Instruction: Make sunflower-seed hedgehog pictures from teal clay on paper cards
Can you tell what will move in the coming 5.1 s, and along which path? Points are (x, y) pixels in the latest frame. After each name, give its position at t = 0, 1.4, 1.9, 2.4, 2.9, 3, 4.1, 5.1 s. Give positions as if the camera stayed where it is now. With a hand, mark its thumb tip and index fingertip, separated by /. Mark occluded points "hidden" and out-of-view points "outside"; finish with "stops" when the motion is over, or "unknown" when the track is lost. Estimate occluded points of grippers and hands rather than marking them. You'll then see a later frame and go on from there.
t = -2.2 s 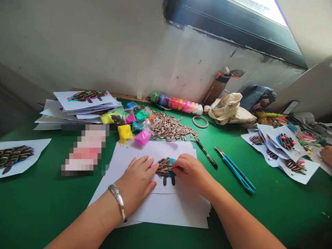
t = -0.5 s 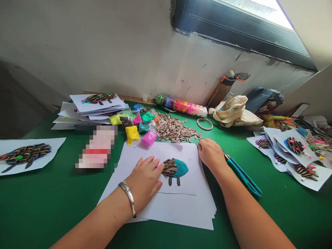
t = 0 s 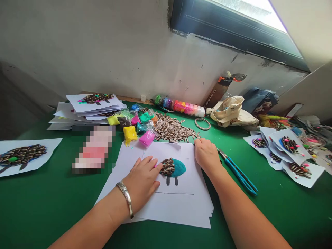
striped sunflower seed: hidden (195, 142) (178, 169) (174, 172) (172, 171) (172, 171) (173, 170) hidden
right hand: (199, 147)/(197, 148) (198, 145)/(193, 144) (184, 167)/(182, 174) (179, 171)/(178, 175) (176, 170)/(176, 174) (177, 171)/(176, 173) (180, 171)/(178, 177) (190, 140)/(187, 142)

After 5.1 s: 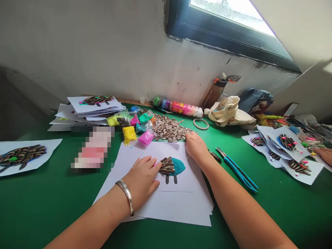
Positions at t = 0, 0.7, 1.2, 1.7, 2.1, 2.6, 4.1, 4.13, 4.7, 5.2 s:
right hand: (189, 139)/(186, 141) (181, 172)/(175, 173) (180, 172)/(174, 175) (179, 174)/(175, 178) (178, 173)/(174, 178) (179, 174)/(180, 179) (184, 157)/(180, 160) (185, 156)/(181, 158) (193, 135)/(192, 137) (192, 137)/(189, 139)

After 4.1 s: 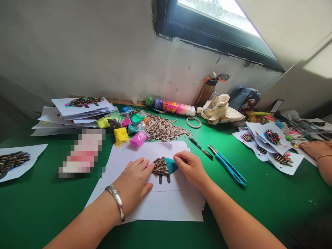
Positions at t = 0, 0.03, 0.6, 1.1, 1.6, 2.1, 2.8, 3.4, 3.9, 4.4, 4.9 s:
right hand: (176, 157)/(173, 160) (178, 155)/(174, 158) (186, 134)/(185, 137) (185, 137)/(183, 138) (174, 158)/(170, 159) (174, 160)/(167, 160) (168, 157)/(165, 161) (170, 158)/(168, 163) (173, 147)/(169, 151) (166, 139)/(164, 142) (174, 161)/(170, 161)

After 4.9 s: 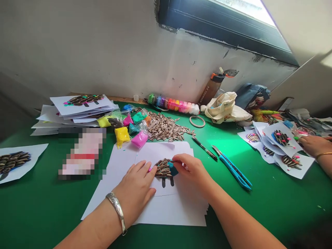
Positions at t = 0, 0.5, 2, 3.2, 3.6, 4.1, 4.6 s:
striped sunflower seed: hidden hidden hidden (181, 138) (175, 161) (171, 166) (169, 169)
right hand: (176, 163)/(172, 162) (174, 162)/(169, 164) (175, 163)/(173, 167) (186, 139)/(182, 141) (181, 161)/(178, 162) (179, 169)/(173, 172) (176, 168)/(170, 171)

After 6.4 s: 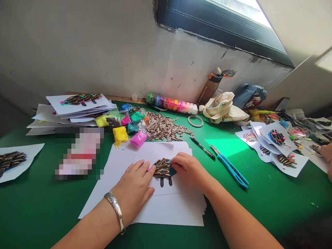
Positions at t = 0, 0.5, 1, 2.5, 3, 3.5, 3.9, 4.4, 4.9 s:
striped sunflower seed: hidden hidden (177, 137) (173, 170) (170, 169) (169, 170) (171, 169) (170, 168) hidden
right hand: (174, 164)/(171, 169) (179, 157)/(176, 159) (179, 138)/(175, 140) (180, 171)/(176, 173) (178, 170)/(172, 172) (175, 169)/(170, 174) (177, 169)/(173, 172) (175, 169)/(173, 175) (184, 136)/(182, 139)

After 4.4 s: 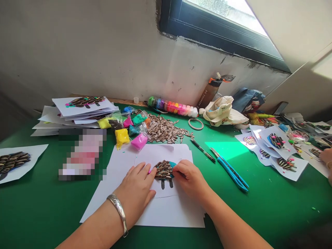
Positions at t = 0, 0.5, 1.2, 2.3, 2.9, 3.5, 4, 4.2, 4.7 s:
striped sunflower seed: hidden hidden hidden hidden (175, 156) (174, 172) (172, 175) (170, 176) (174, 176)
right hand: (176, 171)/(173, 177) (185, 139)/(183, 141) (191, 143)/(186, 142) (165, 143)/(164, 145) (180, 157)/(174, 159) (178, 175)/(175, 177) (176, 176)/(174, 181) (176, 176)/(174, 177) (178, 178)/(177, 179)

